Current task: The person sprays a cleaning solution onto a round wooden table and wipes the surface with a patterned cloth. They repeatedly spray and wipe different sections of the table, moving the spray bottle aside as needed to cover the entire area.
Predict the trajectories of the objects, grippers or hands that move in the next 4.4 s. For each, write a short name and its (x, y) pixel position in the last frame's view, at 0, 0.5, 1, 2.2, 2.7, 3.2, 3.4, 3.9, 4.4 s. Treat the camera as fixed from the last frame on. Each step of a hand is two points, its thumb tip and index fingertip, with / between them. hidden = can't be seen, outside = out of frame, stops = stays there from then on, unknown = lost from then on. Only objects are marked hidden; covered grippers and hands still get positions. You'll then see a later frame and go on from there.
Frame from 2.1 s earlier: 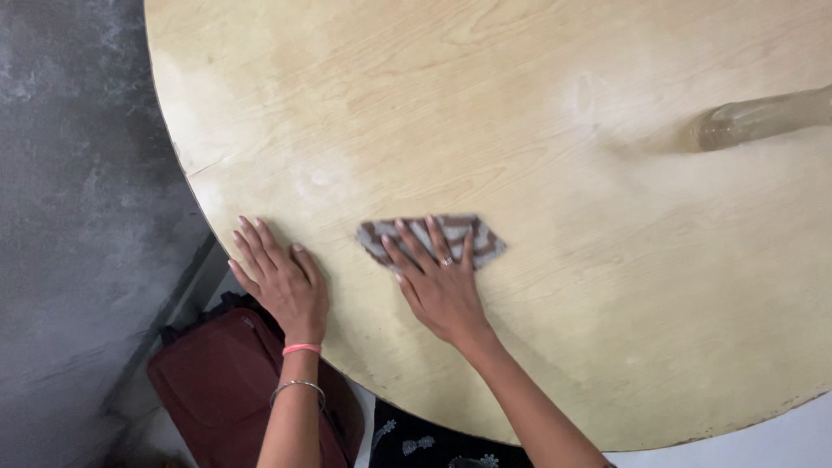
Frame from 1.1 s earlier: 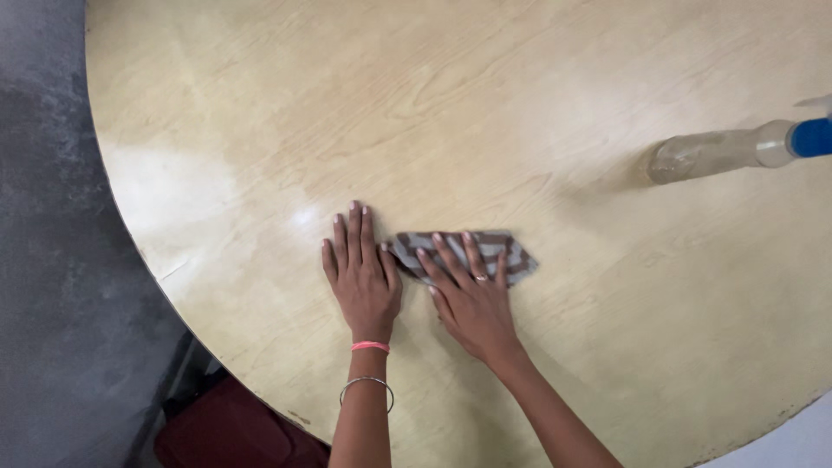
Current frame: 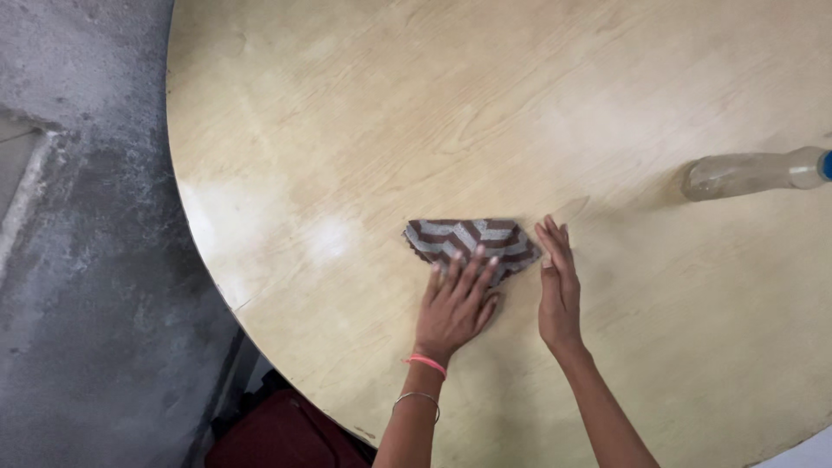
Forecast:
brown and grey patterned cloth: (471, 248) (384, 213) (291, 37) (458, 15) (280, 10) (385, 204) (464, 258) (571, 233) (426, 180)
left hand: (499, 295)/(493, 254) (397, 247)/(393, 209) (318, 49)/(298, 3) (469, 48)/(486, 10) (308, 26)/outside (412, 225)/(400, 186) (486, 284)/(485, 243) (587, 264)/(603, 230) (452, 187)/(436, 152)
right hand: (544, 261)/(537, 227) (455, 249)/(471, 214) (374, 184)/(397, 150) (401, 175)/(448, 156) (391, 178)/(439, 159) (472, 234)/(500, 201) (525, 281)/(548, 242) (591, 290)/(612, 258) (563, 290)/(587, 254)

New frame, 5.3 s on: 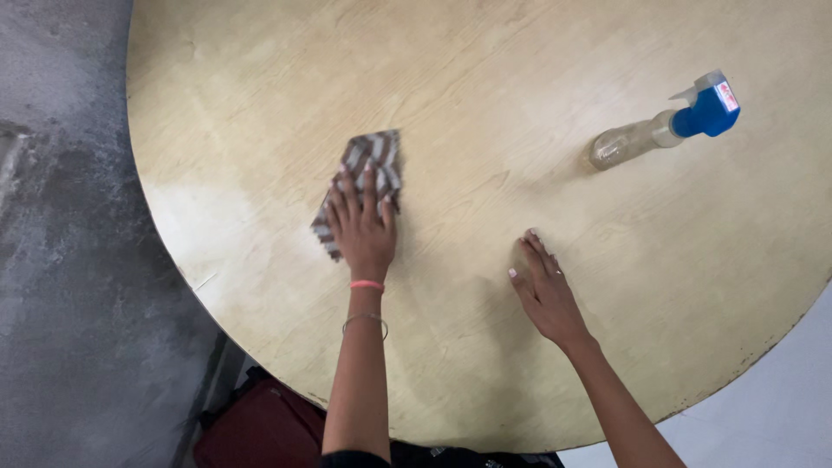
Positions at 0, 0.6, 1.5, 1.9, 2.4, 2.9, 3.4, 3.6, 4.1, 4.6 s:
brown and grey patterned cloth: (359, 192) (465, 271) (462, 262) (505, 263) (517, 172) (505, 283) (538, 177) (539, 252) (507, 196) (479, 277)
left hand: (385, 198)/(367, 165) (495, 290)/(485, 251) (494, 282)/(480, 244) (478, 272)/(482, 230) (429, 257)/(411, 222) (426, 258)/(414, 219) (427, 258)/(413, 221) (428, 258)/(414, 219) (430, 257)/(414, 219) (434, 261)/(413, 223)
right hand: (512, 271)/(524, 238) (515, 267)/(534, 237) (520, 267)/(542, 234) (514, 264)/(548, 223) (478, 193)/(477, 156) (461, 291)/(475, 254) (496, 186)/(507, 147) (494, 255)/(517, 219) (482, 208)/(480, 171) (450, 280)/(458, 245)

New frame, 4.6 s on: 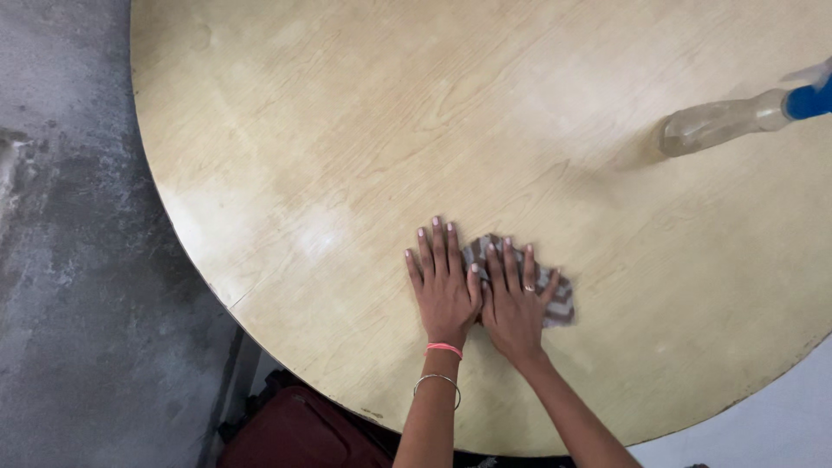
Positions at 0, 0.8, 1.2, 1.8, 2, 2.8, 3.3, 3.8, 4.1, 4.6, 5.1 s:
brown and grey patterned cloth: (517, 279) (531, 268) (592, 202) (498, 208) (514, 179) (525, 178) (562, 220) (491, 170) (552, 146) (563, 167) (437, 115)
left hand: (472, 265)/(448, 225) (470, 264)/(447, 225) (457, 260)/(443, 221) (465, 246)/(441, 214) (469, 244)/(440, 212) (459, 197)/(441, 165) (458, 197)/(438, 162) (446, 181)/(427, 146) (460, 185)/(435, 150) (554, 186)/(563, 148) (431, 129)/(421, 91)
right hand: (485, 284)/(493, 247) (498, 273)/(507, 234) (559, 204)/(564, 166) (461, 226)/(444, 192) (481, 190)/(472, 152) (494, 189)/(483, 151) (530, 225)/(542, 184) (458, 183)/(446, 146) (522, 150)/(530, 107) (558, 197)/(572, 160) (442, 139)/(436, 102)

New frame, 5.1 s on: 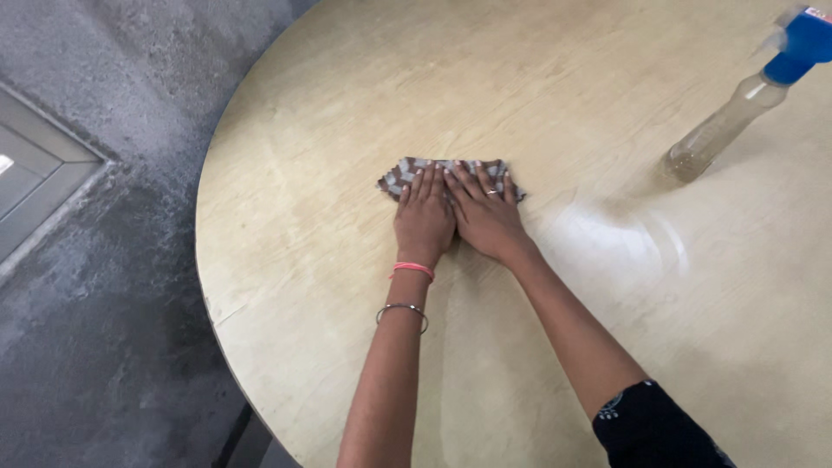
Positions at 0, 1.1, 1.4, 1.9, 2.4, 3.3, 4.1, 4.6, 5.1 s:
brown and grey patterned cloth: (451, 186) (600, 206) (523, 177) (434, 274) (568, 320) (594, 205) (592, 245) (596, 220) (578, 222)
clear spray bottle with blue nozzle: (747, 101) (747, 101) (747, 101) (747, 101) (747, 101) (712, 108) outside outside outside
left hand: (447, 199)/(438, 168) (596, 218)/(594, 180) (516, 189)/(509, 159) (434, 293)/(417, 256) (569, 357)/(555, 300) (591, 219)/(575, 179) (590, 269)/(571, 223) (591, 252)/(574, 201) (593, 266)/(554, 203)
right hand: (456, 206)/(451, 175) (606, 233)/(610, 189) (522, 196)/(524, 160) (446, 301)/(439, 258) (583, 368)/(574, 311) (675, 102)/(713, 66) (827, 238)/(824, 196) (756, 149)/(769, 177) outside

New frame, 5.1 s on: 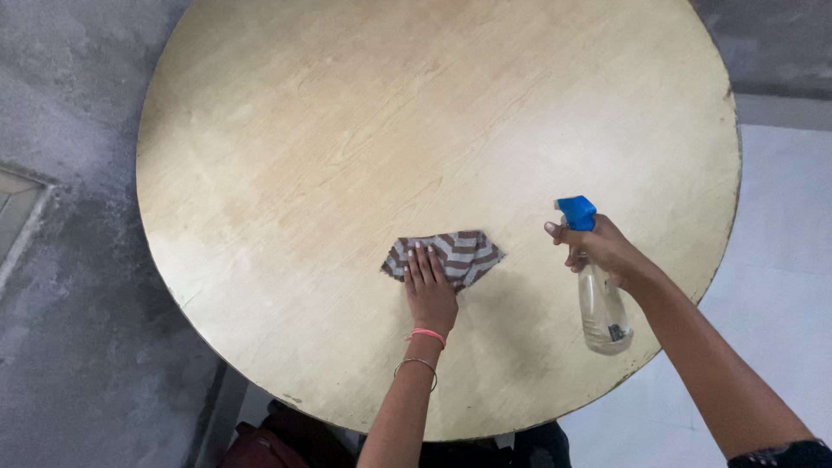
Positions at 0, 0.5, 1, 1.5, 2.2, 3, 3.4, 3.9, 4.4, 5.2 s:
brown and grey patterned cloth: (442, 257) (432, 272) (437, 276) (436, 276) (438, 274) (462, 285) (453, 281) (447, 275) (454, 280) (573, 229)
clear spray bottle with blue nozzle: (595, 277) (601, 252) (590, 238) (596, 237) (590, 234) (560, 267) (545, 182) (525, 138) (539, 142) (539, 142)
left hand: (452, 283)/(426, 249) (488, 323)/(415, 263) (495, 322)/(420, 268) (494, 324)/(419, 266) (493, 319)/(420, 265) (513, 308)/(444, 272) (484, 270)/(447, 247) (478, 264)/(446, 239) (446, 272)/(439, 246) (567, 232)/(570, 205)
right hand: (546, 227)/(557, 237) (537, 227)/(559, 226) (534, 222)/(550, 218) (535, 225)/(547, 223) (526, 219)/(538, 216) (505, 234)/(519, 238) (529, 156)/(545, 154) (495, 121)/(535, 92) (479, 247)/(474, 228) (570, 241)/(575, 215)

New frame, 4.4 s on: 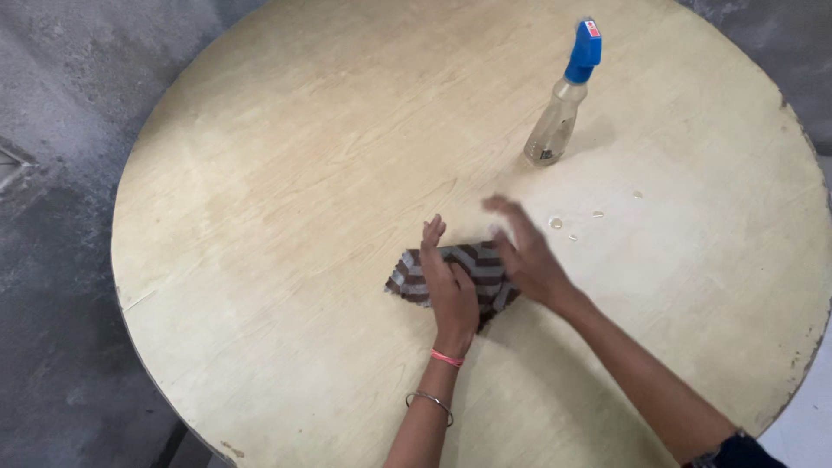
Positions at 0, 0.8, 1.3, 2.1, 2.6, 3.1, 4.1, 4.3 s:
brown and grey patterned cloth: (462, 278) (628, 241) (547, 211) (629, 335) (521, 219) (474, 278) (650, 287) (669, 324)
left hand: (451, 267)/(443, 227) (620, 243)/(621, 207) (535, 217)/(529, 182) (621, 345)/(618, 293) (510, 221)/(499, 191) (465, 289)/(448, 251) (641, 296)/(623, 251) (662, 334)/(643, 285)
right hand: (498, 234)/(492, 211) (625, 260)/(629, 227) (543, 230)/(540, 197) (625, 360)/(624, 314) (517, 233)/(512, 199) (475, 300)/(466, 260) (656, 311)/(646, 265) (672, 354)/(659, 300)

